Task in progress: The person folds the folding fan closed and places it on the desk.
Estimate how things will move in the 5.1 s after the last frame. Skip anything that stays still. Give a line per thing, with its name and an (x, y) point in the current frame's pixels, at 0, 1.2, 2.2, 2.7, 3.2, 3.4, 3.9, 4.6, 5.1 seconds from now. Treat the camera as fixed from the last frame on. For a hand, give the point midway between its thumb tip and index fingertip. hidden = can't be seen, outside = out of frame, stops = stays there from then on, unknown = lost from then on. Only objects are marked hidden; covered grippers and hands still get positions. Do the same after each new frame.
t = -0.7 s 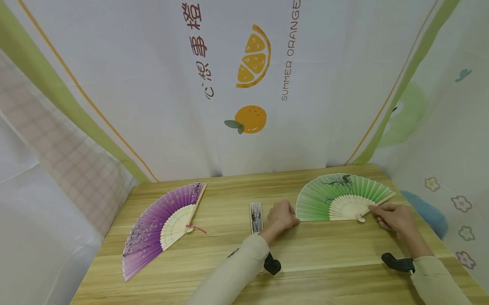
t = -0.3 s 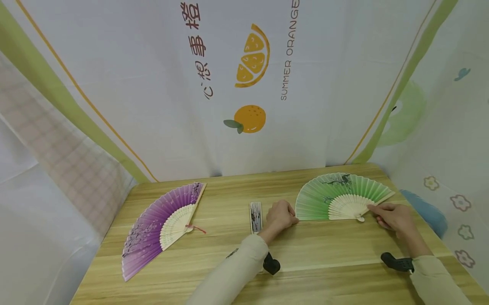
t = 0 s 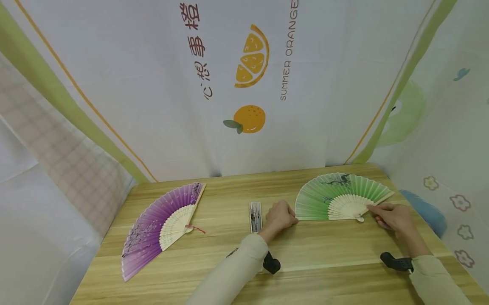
green folding fan: (344, 195) (343, 195) (345, 192) (340, 187) (328, 182) (324, 181) (314, 180) (301, 178) (291, 179)
left hand: (293, 221) (293, 217) (290, 212) (281, 204) (268, 198) (263, 197) (253, 196) (240, 195) (231, 196)
right hand: (366, 210) (365, 207) (367, 207) (363, 205) (351, 204) (346, 203) (334, 200) (321, 200) (312, 200)

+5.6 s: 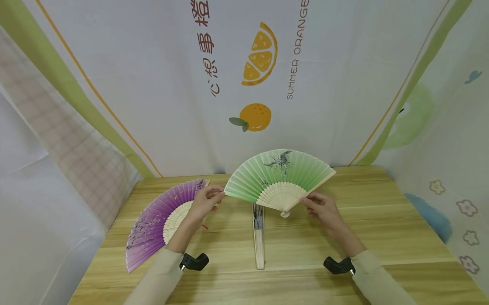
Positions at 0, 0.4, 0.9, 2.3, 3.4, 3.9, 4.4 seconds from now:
green folding fan: (280, 180) (273, 181) (270, 183) (268, 188) (267, 189) stops
left hand: (221, 194) (215, 194) (213, 194) (225, 185) (238, 182) (241, 182) (244, 180)
right hand: (299, 201) (292, 202) (289, 202) (282, 203) (281, 205) (280, 206) (277, 207)

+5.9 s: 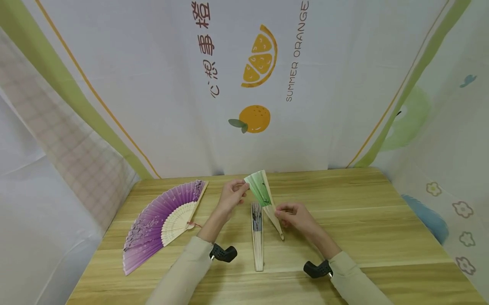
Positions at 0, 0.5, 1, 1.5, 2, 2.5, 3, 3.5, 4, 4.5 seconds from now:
left hand: (244, 184) (247, 180) (248, 178) (249, 179) (250, 180) (249, 181) (247, 180) (250, 182) (255, 184) (255, 185)

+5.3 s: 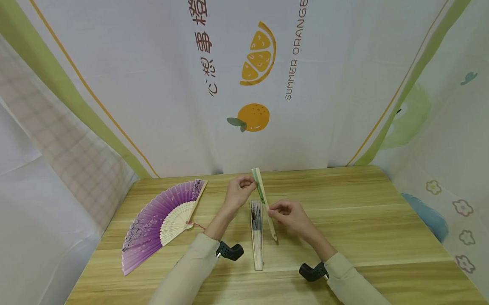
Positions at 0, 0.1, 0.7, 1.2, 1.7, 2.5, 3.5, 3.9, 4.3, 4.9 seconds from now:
green folding fan: (264, 202) (263, 202) (265, 202) (268, 203) (269, 204) (272, 204) (281, 216) (282, 220) (282, 225) (282, 229)
left hand: (253, 183) (253, 183) (254, 183) (258, 183) (261, 190) (265, 198) (274, 210) (274, 215) (275, 219) (274, 224)
right hand: (265, 212) (265, 212) (264, 212) (265, 214) (267, 215) (272, 210) (282, 217) (283, 222) (283, 226) (282, 229)

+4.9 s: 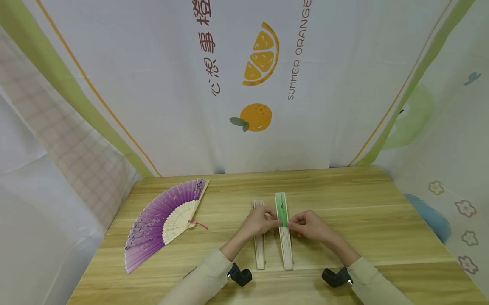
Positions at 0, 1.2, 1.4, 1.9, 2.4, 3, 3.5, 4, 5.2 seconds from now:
left hand: (276, 223) (276, 228) (275, 226) (273, 226) (264, 220) (242, 216) (224, 215) (199, 216) (156, 242)
right hand: (284, 229) (285, 233) (286, 232) (285, 229) (277, 225) (261, 216) (250, 211) (238, 205) (218, 204)

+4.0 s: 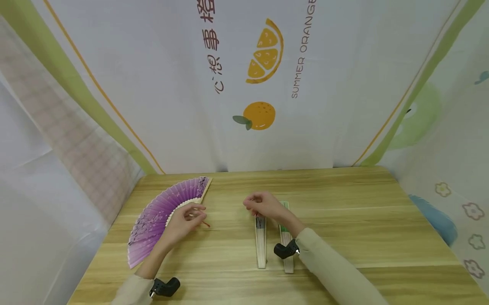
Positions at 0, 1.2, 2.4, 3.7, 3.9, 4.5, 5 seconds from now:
left hand: (201, 213) (158, 238) (153, 249) stops
right hand: (241, 204) (220, 202) (210, 206) (195, 207) (194, 208) stops

